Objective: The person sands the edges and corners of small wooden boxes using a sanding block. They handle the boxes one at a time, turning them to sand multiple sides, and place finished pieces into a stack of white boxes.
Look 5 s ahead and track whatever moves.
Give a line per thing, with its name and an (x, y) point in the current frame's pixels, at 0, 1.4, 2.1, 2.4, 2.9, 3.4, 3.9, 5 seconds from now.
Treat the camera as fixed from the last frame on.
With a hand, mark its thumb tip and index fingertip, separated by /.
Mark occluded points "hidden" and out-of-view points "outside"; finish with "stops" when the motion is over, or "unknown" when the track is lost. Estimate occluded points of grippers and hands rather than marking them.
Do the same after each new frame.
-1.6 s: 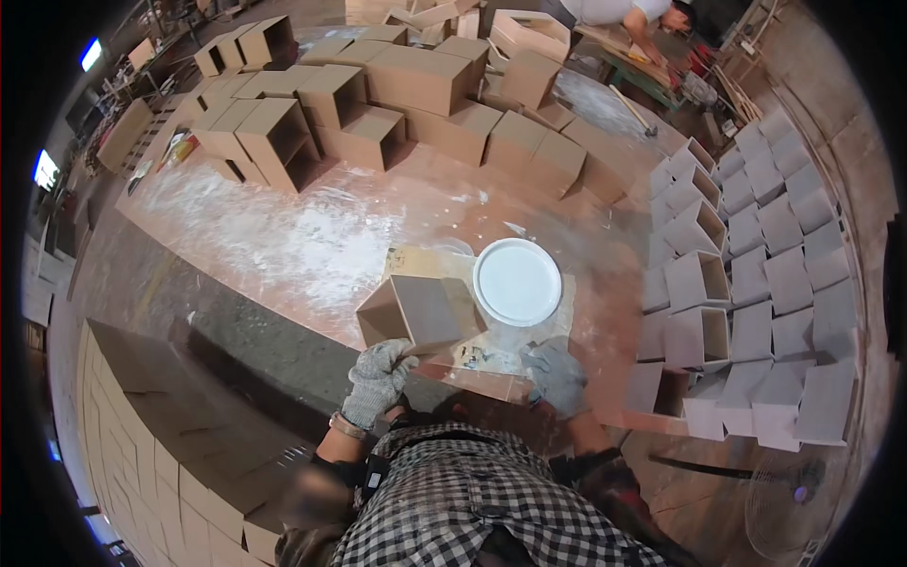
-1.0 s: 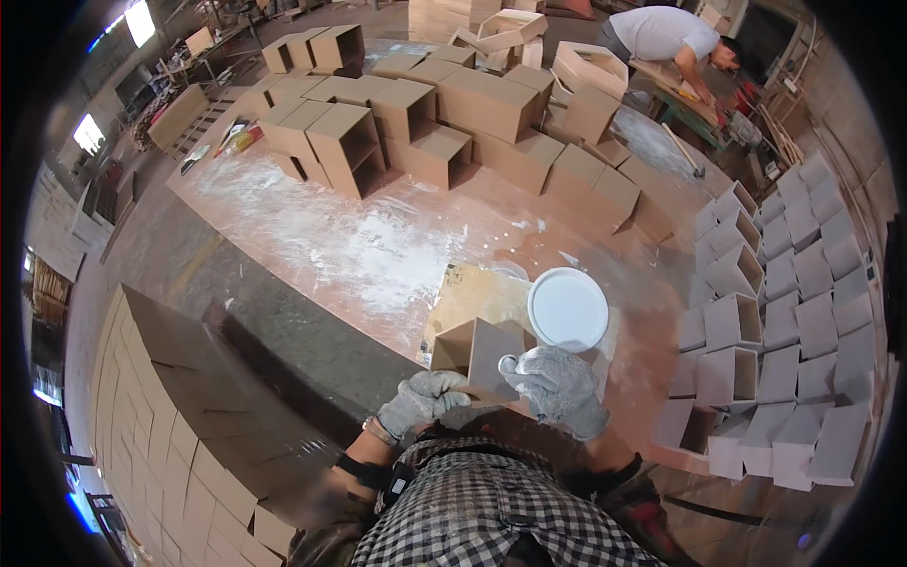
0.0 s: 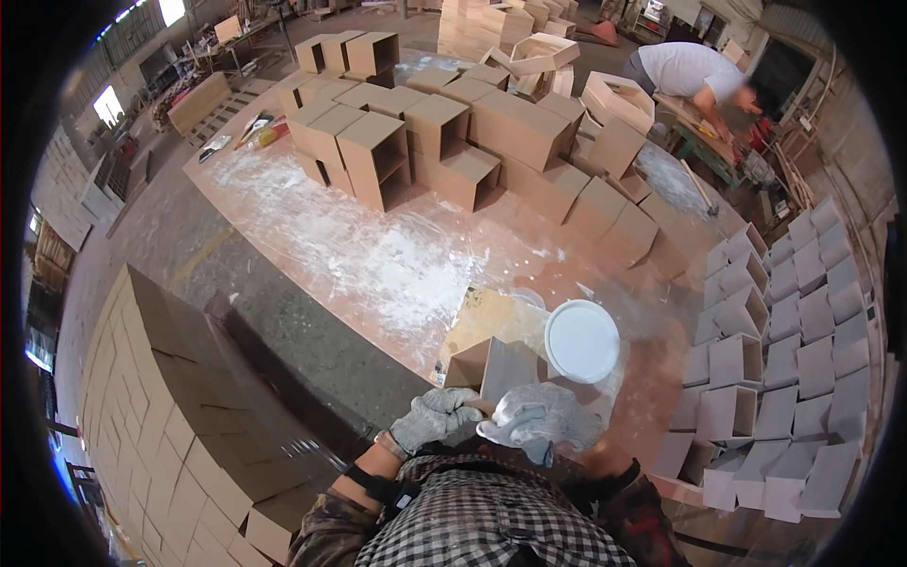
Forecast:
small open wooden box: (490, 373) (497, 356) (489, 336) (486, 336) (489, 341) (487, 343) (481, 335) (495, 334)
gray-white sanding cloth: (513, 430) (538, 392) (508, 363) (519, 341) (525, 363) (506, 372) (495, 340) (477, 361)
left hand: (480, 421)/(484, 405) (490, 353)/(491, 354) (480, 374)/(482, 362) (481, 377)/(482, 365) (475, 376)/(475, 362) (478, 379)/(477, 366) (482, 379)/(473, 366) (483, 376)/(487, 360)
right hand: (519, 437)/(511, 426) (536, 396)/(530, 376) (509, 378)/(507, 367) (522, 339)/(521, 328) (517, 360)/(521, 353) (499, 388)/(503, 378) (492, 352)/(498, 341) (484, 362)/(485, 348)

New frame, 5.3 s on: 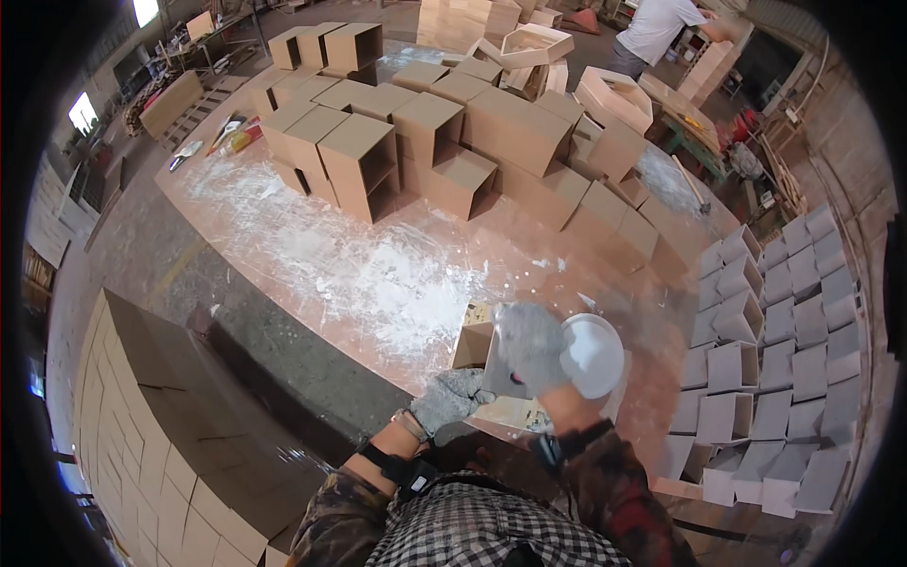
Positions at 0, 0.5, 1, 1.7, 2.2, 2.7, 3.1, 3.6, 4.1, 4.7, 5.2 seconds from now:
small open wooden box: (485, 357) (492, 354) (494, 357) (492, 355) (486, 353) (493, 357) (500, 355) (495, 338) (521, 337) (542, 358) (546, 400)
gray-white sanding cloth: (507, 337) (518, 353) (530, 381) (517, 384) (506, 354) (509, 326) (525, 423) (566, 435) (578, 433) (580, 438) (584, 442)
left hand: (493, 400)/(494, 385) (489, 399)/(489, 386) (489, 398)/(486, 383) (487, 397)/(485, 382) (491, 397)/(488, 379) (498, 399)/(492, 385) (485, 395)/(489, 381) (479, 385)/(478, 375) (486, 412)/(522, 387) (495, 422)/(529, 401) (463, 444)/(511, 426)
right hand: (508, 332)/(504, 321) (515, 349)/(512, 335) (528, 379)/(526, 368) (524, 396)/(514, 381) (513, 358)/(505, 348) (513, 331)/(507, 320) (520, 433)/(518, 420) (561, 433)/(565, 422) (571, 439)/(576, 420) (573, 437)/(577, 424) (575, 441)/(583, 428)

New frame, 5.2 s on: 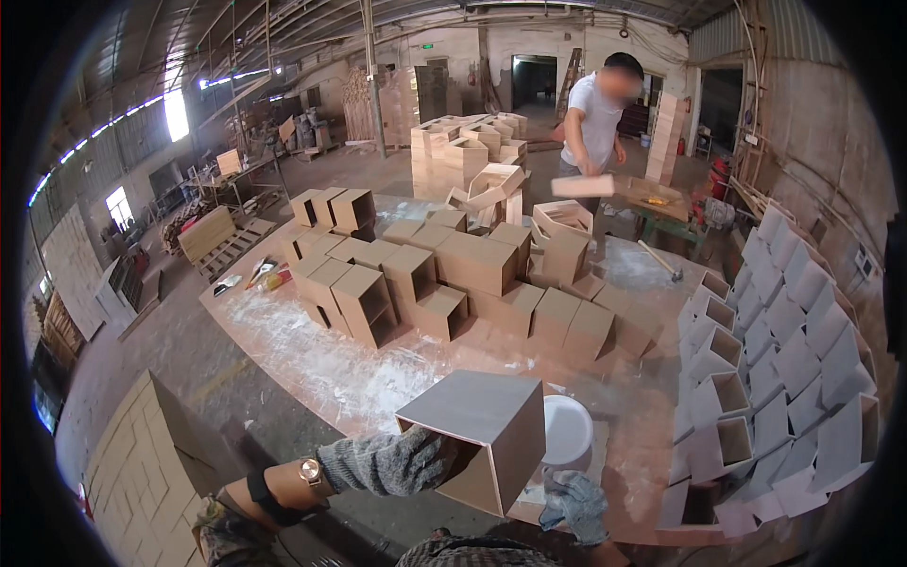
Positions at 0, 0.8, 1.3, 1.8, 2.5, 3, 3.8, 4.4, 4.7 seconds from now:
small open wooden box: (475, 437) (473, 438) (472, 456) (471, 471) stops
gray-white sanding cloth: (558, 500) (562, 488) (554, 487) (511, 473) (500, 480) (502, 487) (495, 486) (500, 446) (485, 487)
left hand: (414, 469)/(446, 454) (455, 473)/(465, 462) (466, 449)/(471, 454) (477, 444)/(480, 446) (478, 506)/(477, 493) (468, 509)/(470, 497) (477, 503)/(477, 491) stops
right hand: (551, 501)/(554, 487) (539, 498)/(542, 477) (538, 491)/(538, 471) (500, 478)/(498, 466) (502, 497)/(493, 479) (506, 493)/(501, 488) (500, 486)/(494, 480) (496, 465)/(489, 456) (489, 489)/(485, 482)

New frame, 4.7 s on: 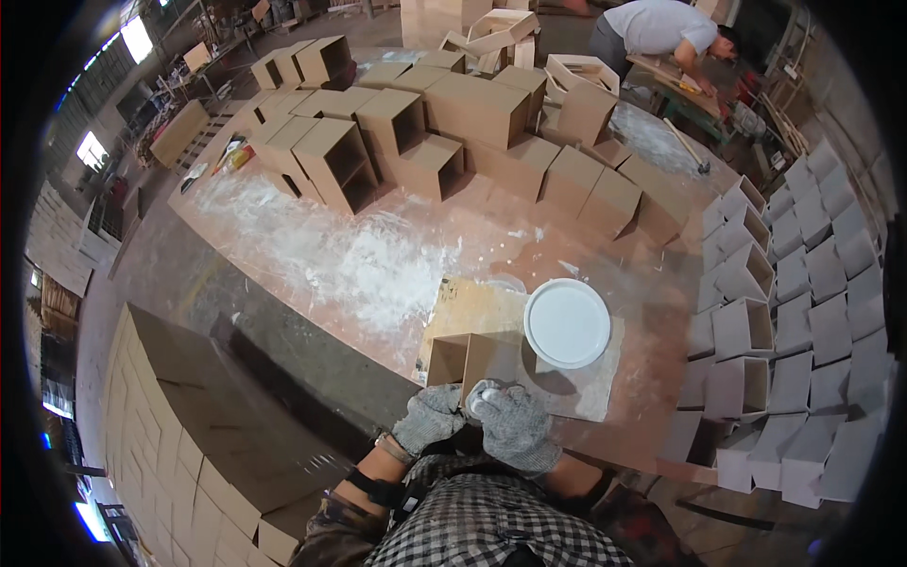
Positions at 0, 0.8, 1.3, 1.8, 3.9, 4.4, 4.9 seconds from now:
gray-white sanding cloth: (483, 397) (478, 395) (472, 398) (479, 393) (507, 367) (507, 393) (514, 412)
right hand: (489, 400)/(484, 391) (488, 391)/(480, 381) (477, 406)/(467, 395) (478, 400)/(474, 385) (505, 377)/(499, 364) (509, 396)/(506, 385) (511, 427)/(506, 417)

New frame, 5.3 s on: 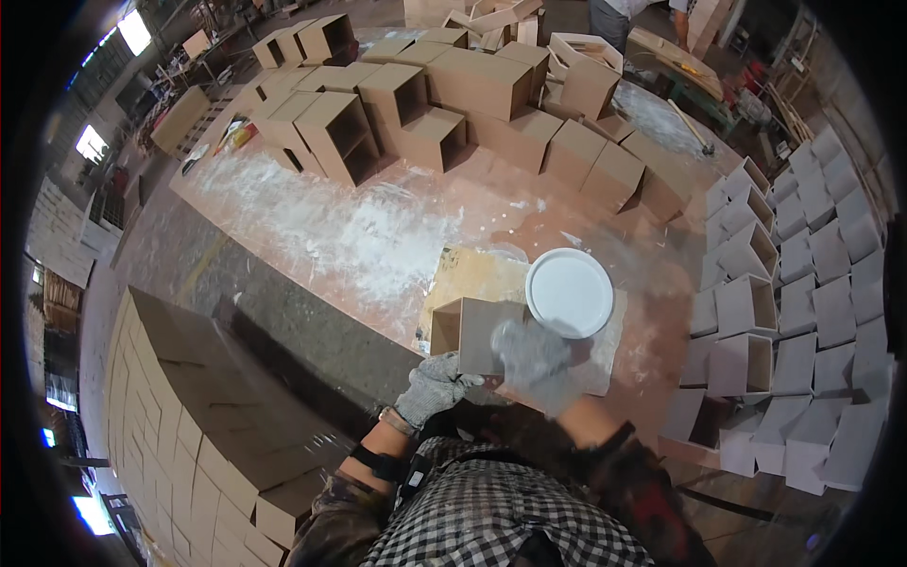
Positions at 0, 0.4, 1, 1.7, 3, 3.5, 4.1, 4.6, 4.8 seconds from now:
gray-white sanding cloth: (510, 344) (510, 313) (515, 312) (515, 346) (480, 348) (473, 349) (519, 342) (496, 302) (490, 383)
right hand: (509, 359)/(499, 341) (513, 322)/(511, 317) (516, 319)/(515, 312) (514, 361)/(508, 350) (483, 357)/(473, 345) (479, 369)/(468, 352) (519, 355)/(513, 346) (495, 315)/(492, 302) (498, 402)/(491, 383)

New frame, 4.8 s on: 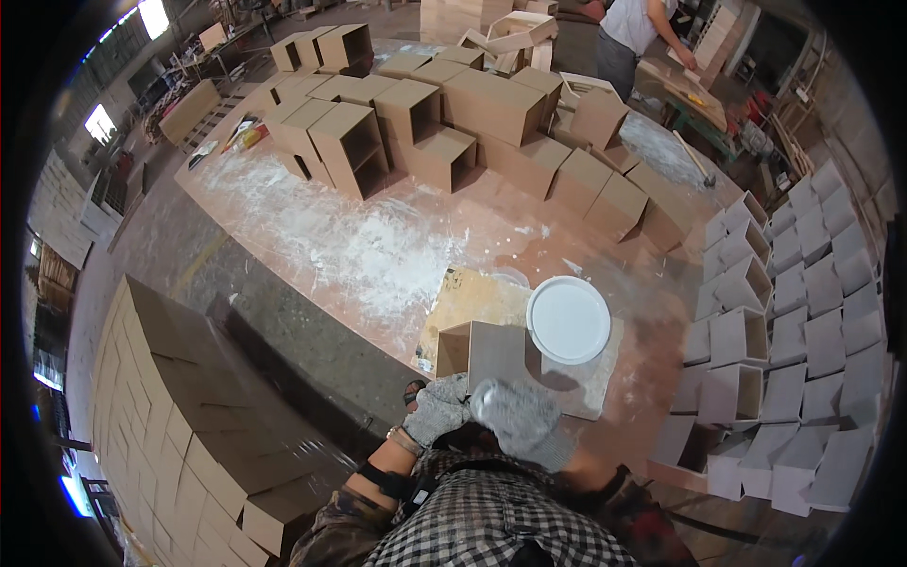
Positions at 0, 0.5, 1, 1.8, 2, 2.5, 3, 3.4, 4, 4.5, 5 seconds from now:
small open wooden box: (482, 357) (461, 335) (481, 353) (464, 318) (469, 320) (468, 321) (475, 321) (472, 323) (469, 322) (464, 314) (441, 306)
gray-white sanding cloth: (490, 403) (553, 416) (536, 398) (536, 392) (526, 343) (518, 394) (522, 407) (514, 339) (509, 344) (498, 312) (524, 415)
left hand: (485, 403)/(486, 390) (462, 359)/(465, 350) (480, 341)/(480, 337) (457, 360)/(467, 342) (458, 360)/(471, 342) (457, 369)/(467, 352) (463, 374)/(471, 353) (466, 372)/(473, 352) (462, 370)/(470, 352) (457, 360)/(463, 350) (454, 344)/(457, 333)
right hand: (496, 421)/(491, 402) (550, 416)/(547, 408) (532, 405)/(529, 392) (528, 379)/(521, 360) (520, 321)/(517, 306) (505, 373)/(509, 365) (510, 377)/(517, 371) (506, 314)/(511, 313) (504, 329)/(508, 322) (488, 300)/(489, 297) (509, 414)/(509, 395)

